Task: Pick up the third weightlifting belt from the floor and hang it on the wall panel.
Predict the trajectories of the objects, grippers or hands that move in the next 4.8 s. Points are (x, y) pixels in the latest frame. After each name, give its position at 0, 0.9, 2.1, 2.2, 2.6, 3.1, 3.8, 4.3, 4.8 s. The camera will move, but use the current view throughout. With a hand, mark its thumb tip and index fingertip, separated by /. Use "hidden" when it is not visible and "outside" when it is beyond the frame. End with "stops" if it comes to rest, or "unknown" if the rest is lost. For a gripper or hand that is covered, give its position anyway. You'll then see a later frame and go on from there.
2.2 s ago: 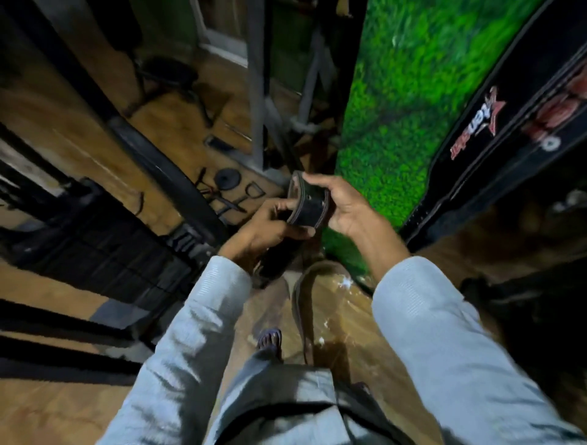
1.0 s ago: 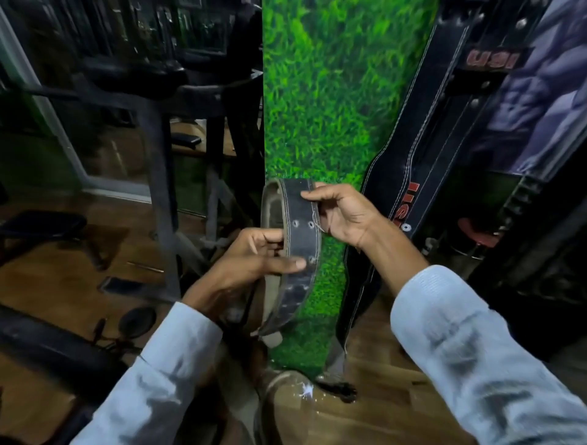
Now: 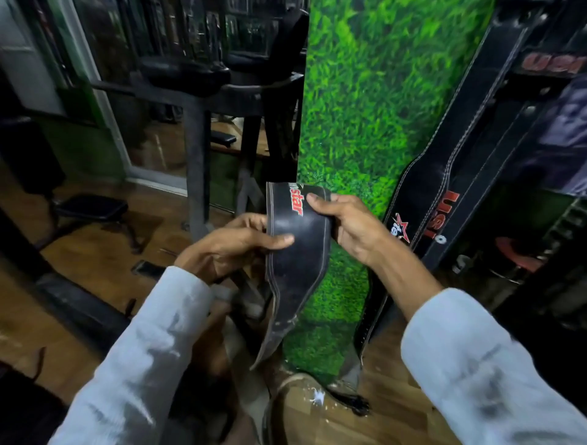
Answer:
black Tenstar weightlifting belt: (297, 213) (285, 275) (310, 336) (320, 338) (351, 331) (335, 314) (336, 324) (359, 296) (376, 256)
left hand: (300, 243)/(300, 240) (286, 229)/(291, 221) (324, 165)/(327, 176) (334, 171)/(337, 175) (368, 187)/(367, 193) (365, 200)/(354, 207) (360, 206)/(364, 197) (357, 177)/(365, 166) outside
right hand: (306, 202)/(300, 204) (293, 184)/(291, 175) (325, 205)/(320, 203) (336, 208)/(338, 223) (427, 116)/(400, 133) (417, 138)/(401, 126) (398, 132)/(384, 156) (421, 81)/(410, 90) outside/(461, 1)

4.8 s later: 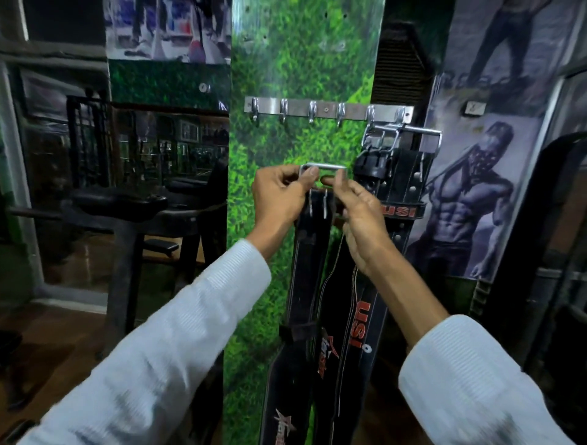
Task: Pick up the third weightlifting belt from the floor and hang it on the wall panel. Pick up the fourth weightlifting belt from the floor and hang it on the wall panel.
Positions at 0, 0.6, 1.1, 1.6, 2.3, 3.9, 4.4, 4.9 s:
black Tenstar weightlifting belt: (289, 395) (308, 340) (325, 348) (312, 353) (301, 373) hidden hidden (308, 352)
left hand: (316, 169)/(316, 180) (328, 117)/(321, 126) (327, 134)/(324, 144) (315, 229)/(316, 242) (303, 356)/(305, 363) unknown
right hand: (332, 177)/(321, 183) (321, 193)/(329, 170) (336, 227)/(338, 207) (328, 276)/(328, 256) (307, 376)/(311, 357) unknown

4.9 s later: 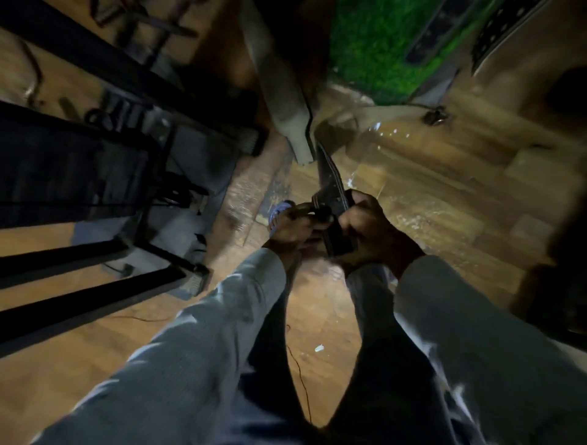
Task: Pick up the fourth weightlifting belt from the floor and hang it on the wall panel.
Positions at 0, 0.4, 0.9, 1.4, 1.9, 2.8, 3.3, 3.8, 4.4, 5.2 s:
black Iron Blast weightlifting belt: (330, 179) (486, 138) hidden hidden hidden hidden hidden hidden hidden hidden
left hand: (324, 225)/(326, 220) (384, 93)/(391, 140) unknown
right hand: (339, 226)/(325, 211) (437, 163)/(388, 107) unknown

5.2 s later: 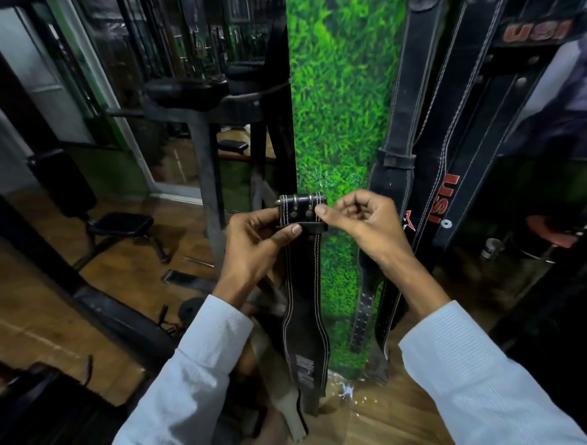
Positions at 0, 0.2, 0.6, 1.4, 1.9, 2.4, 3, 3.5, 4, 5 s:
black Iron Blast weightlifting belt: (305, 349) (307, 349) (303, 352) (302, 351) (302, 332) (329, 284) (356, 220) (343, 232) (331, 247) (347, 278)
left hand: (295, 229)/(296, 209) (298, 229)/(298, 209) (303, 234)/(305, 217) (301, 229)/(301, 214) (296, 202)/(293, 192) (306, 49)/(310, 72) outside outside/(344, 0) (326, 120)/(311, 150) (322, 341)/(320, 349)
right hand: (321, 205)/(332, 211) (316, 196)/(318, 197) (330, 209)/(317, 190) (308, 190)/(307, 204) (312, 139)/(313, 156) (336, 38)/(332, 65) outside (346, 36)/(348, 22) (332, 163)/(343, 145) (323, 365)/(326, 353)

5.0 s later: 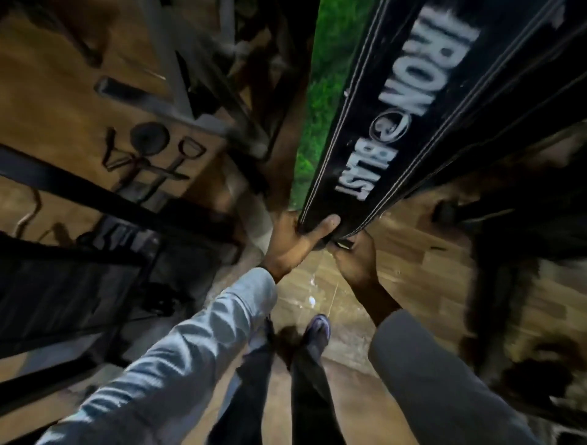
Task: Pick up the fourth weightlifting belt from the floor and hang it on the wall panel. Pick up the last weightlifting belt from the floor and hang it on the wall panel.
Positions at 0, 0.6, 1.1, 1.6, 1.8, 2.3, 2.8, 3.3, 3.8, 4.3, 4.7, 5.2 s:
black Iron Blast weightlifting belt: (394, 124) (322, 207) hidden hidden hidden hidden hidden hidden hidden hidden hidden hidden
wide black USI weightlifting belt: (248, 202) (248, 202) (248, 202) (251, 235) (249, 235) (247, 239) (216, 291) (206, 266) (242, 218) (170, 147) (186, 61) (206, 102)
left hand: (335, 220)/(327, 227) (300, 268)/(296, 276) (269, 275)/(269, 284) (260, 283)/(259, 287) (261, 283)/(260, 285) (267, 284)/(266, 280) (231, 326)/(230, 302) (220, 300)/(196, 279) (210, 202)/(236, 193) (58, 285)/(125, 252) (97, 60)/(127, 41) (74, 242)/(108, 205)
right hand: (325, 243)/(331, 228) (302, 282)/(300, 281) (277, 275)/(279, 274) (266, 267)/(277, 267) (264, 264)/(278, 268) (280, 262)/(287, 281) (240, 284)/(241, 287) (211, 251)/(192, 240) (259, 303)/(242, 274) (183, 153)/(179, 134) (252, 216)/(232, 162) outside

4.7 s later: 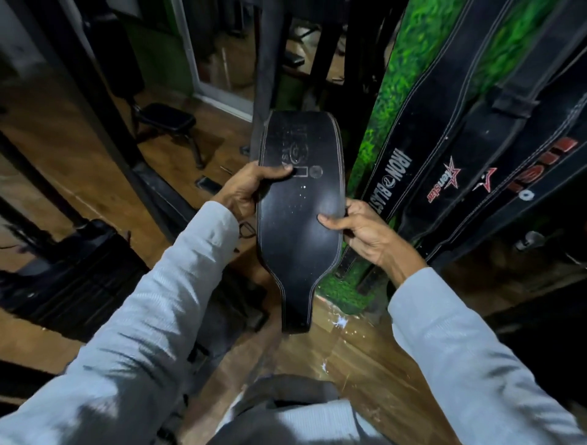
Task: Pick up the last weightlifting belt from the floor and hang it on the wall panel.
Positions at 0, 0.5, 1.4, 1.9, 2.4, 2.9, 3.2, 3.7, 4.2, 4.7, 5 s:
wide black USI weightlifting belt: (300, 179) (302, 193) (307, 209) (309, 243) (302, 239) (309, 229) (310, 228) (314, 225) (324, 205) (349, 146) (367, 134)
left hand: (294, 177)/(299, 174) (283, 212)/(292, 206) (309, 97)/(310, 136) (313, 153)/(316, 137) (329, 36)/(323, 33) (345, 77)/(346, 58) (350, 75)/(352, 54) (357, 65)/(359, 46) (377, 44)/(381, 27) outside outside
right hand: (320, 224)/(316, 209) (318, 145)/(322, 137) (329, 145)/(327, 128) (339, 68)/(337, 111) (337, 104)/(342, 104) outside outside outside outside outside outside

